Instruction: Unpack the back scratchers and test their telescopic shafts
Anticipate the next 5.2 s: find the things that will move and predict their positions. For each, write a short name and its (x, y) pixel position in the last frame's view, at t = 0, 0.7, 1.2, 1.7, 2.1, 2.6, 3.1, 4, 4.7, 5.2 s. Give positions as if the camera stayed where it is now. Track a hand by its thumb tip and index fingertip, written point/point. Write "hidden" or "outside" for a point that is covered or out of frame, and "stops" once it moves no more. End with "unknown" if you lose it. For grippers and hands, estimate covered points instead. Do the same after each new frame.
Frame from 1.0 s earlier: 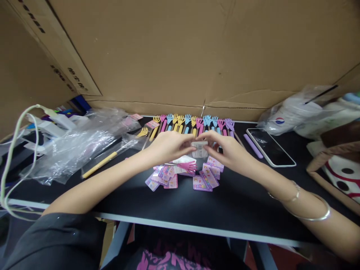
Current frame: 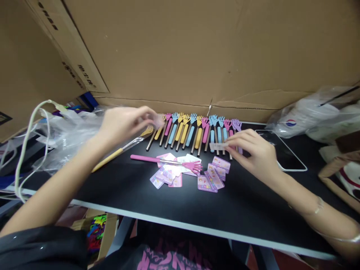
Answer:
pink back scratcher with metal shaft: (183, 164) (182, 163) (238, 177) (274, 134) (266, 144) (260, 140) (257, 140) stops
pink handle grip: (144, 158) (150, 158) (179, 173) (142, 140) (151, 141) (155, 142) (212, 142) (260, 151) stops
pink back scratcher with metal shaft: (131, 121) (131, 121) (131, 121) (131, 121) (131, 121) (131, 121) (131, 121) (131, 121) (130, 121) (154, 114)
clear plastic sleeve: hidden hidden hidden hidden hidden hidden hidden (121, 127) (120, 128) (145, 120)
small printed label card: (142, 115) (142, 115) (142, 115) (142, 115) (142, 115) (142, 115) (142, 115) (142, 115) (142, 115) (176, 93)
left hand: (152, 120)/(152, 117) (154, 160)/(152, 155) (177, 172)/(177, 167) (140, 144)/(137, 140) (148, 143)/(143, 142) (153, 144)/(151, 141) (209, 145)/(201, 148) (130, 135)/(128, 131) (130, 128)/(126, 130) (144, 111)/(143, 111)
right hand: (226, 148)/(224, 149) (202, 169)/(199, 167) (198, 170)/(193, 171) (273, 147)/(264, 148) (275, 154)/(265, 155) (262, 149)/(253, 150) (241, 149)/(235, 139) (253, 136)/(259, 132) (247, 140)/(248, 139) (226, 138)/(226, 132)

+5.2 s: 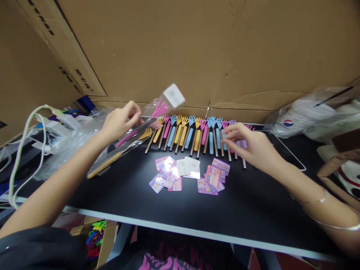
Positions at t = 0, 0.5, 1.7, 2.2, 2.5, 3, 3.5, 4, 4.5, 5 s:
pink back scratcher with metal shaft: (152, 117) (199, 145) (184, 151) (186, 142) (199, 151) (208, 160) (205, 161) (192, 168) stops
pink handle grip: (126, 139) hidden (128, 155) (130, 151) (144, 154) (165, 159) (155, 157) (151, 167) stops
clear plastic sleeve: (143, 123) (191, 144) (176, 151) (175, 143) (185, 149) (195, 154) (219, 164) (230, 140) (173, 150) (78, 155)
small printed label card: (174, 96) (233, 136) (219, 148) (226, 172) (226, 172) (226, 172) (226, 172) (226, 172) hidden hidden
left hand: (142, 114)/(141, 114) (185, 138)/(187, 137) (171, 143)/(177, 142) (178, 135)/(180, 132) (184, 140)/(186, 138) (159, 158)/(160, 147) (141, 153)/(140, 150) (144, 168)/(143, 161) (145, 169)/(151, 153) (99, 145)/(99, 136)
right hand: (224, 141)/(224, 134) (226, 132)/(226, 120) (223, 145)/(228, 146) (217, 162)/(216, 144) (209, 154)/(209, 152) (225, 163)/(222, 161) (242, 171)/(237, 163) (252, 148)/(252, 143) (195, 141)/(190, 145) (188, 140)/(184, 139)

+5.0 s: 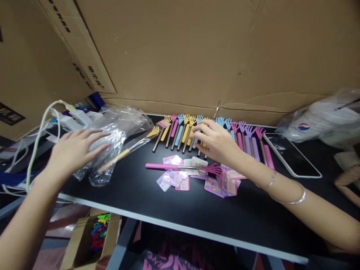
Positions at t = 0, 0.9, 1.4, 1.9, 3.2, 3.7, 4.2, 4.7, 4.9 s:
yellow back scratcher with metal shaft: (146, 139) (170, 148) (175, 156) (171, 152) (182, 155) (203, 147) (218, 138) (172, 163) (169, 174)
yellow handle grip: (114, 160) (136, 166) hidden hidden (224, 191) (238, 184) (253, 177) (224, 179) (226, 191)
clear plastic sleeve: (129, 150) (157, 153) (164, 159) (163, 155) (112, 122) (124, 154) (108, 143) hidden hidden
small printed label card: (164, 124) (189, 131) (200, 137) (225, 131) hidden hidden hidden hidden hidden
left hand: (110, 142)/(109, 132) (187, 127)/(184, 132) (197, 140)/(196, 142) (193, 134)/(195, 136) (98, 71)/(95, 71) (142, 147)/(148, 136) (155, 162)/(158, 149) (211, 177)/(202, 169) (212, 184)/(198, 180)
right hand: (197, 140)/(193, 139) (200, 139)/(198, 133) (213, 131)/(207, 132) (228, 135)/(232, 137) (205, 185)/(205, 180) (227, 183)/(221, 174) (238, 175)/(235, 169) (217, 177)/(215, 172) (229, 189)/(224, 189)

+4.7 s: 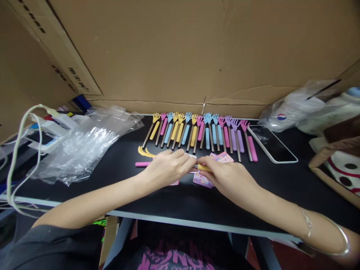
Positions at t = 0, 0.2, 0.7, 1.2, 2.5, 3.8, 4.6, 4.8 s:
pink back scratcher with metal shaft: (188, 163) (188, 163) (188, 163) (188, 163) (215, 165) (130, 132) (126, 130) (128, 128)
pink handle grip: (144, 164) (144, 164) (144, 164) (144, 164) (155, 171) (122, 120) (127, 122) (138, 128)
yellow back scratcher with metal shaft: (157, 157) (153, 168) (136, 127) (141, 131) (140, 127) stops
yellow handle grip: (207, 169) (207, 179) (242, 151) (169, 138) (146, 131) stops
left hand: (196, 168)/(188, 162) (196, 174)/(184, 173) (132, 132)/(137, 136) (135, 133)/(142, 133) (158, 172)/(150, 176) (129, 122)/(130, 118) (134, 119)/(133, 116) (143, 125)/(141, 120)
right hand: (202, 167)/(201, 164) (211, 178)/(209, 178) (239, 155)/(232, 150) (170, 138)/(169, 140) (176, 167)/(173, 168) (138, 131)/(136, 133) (141, 125)/(137, 125) (162, 118)/(157, 117)

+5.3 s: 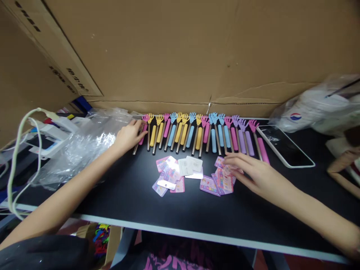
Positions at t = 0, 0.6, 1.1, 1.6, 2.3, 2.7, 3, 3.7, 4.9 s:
pile of pink and white label cards: (192, 174) (184, 177) (148, 172) (130, 178) (112, 174) (123, 155) (127, 149) (121, 158) (121, 158)
left hand: (147, 132)/(145, 125) (173, 196)/(179, 167) (161, 196)/(155, 158) (137, 185)/(139, 163) (126, 178)/(132, 160) (137, 152)/(140, 142) (136, 141)/(142, 135) (170, 159)/(179, 156) (193, 179)/(201, 185)
right hand: (231, 170)/(221, 164) (202, 201)/(190, 178) (153, 188)/(145, 179) (146, 150)/(138, 153) (144, 153)/(142, 145) (152, 169)/(147, 164) (177, 212)/(171, 210) (275, 146)/(287, 134) (291, 140)/(286, 135)

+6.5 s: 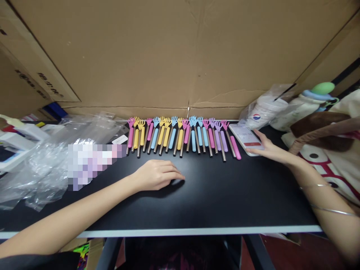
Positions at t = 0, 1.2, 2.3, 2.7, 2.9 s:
right hand: (245, 147)/(254, 130) (197, 179)/(190, 181) (199, 182)/(190, 181) (199, 183)/(189, 177) (199, 182)/(189, 177)

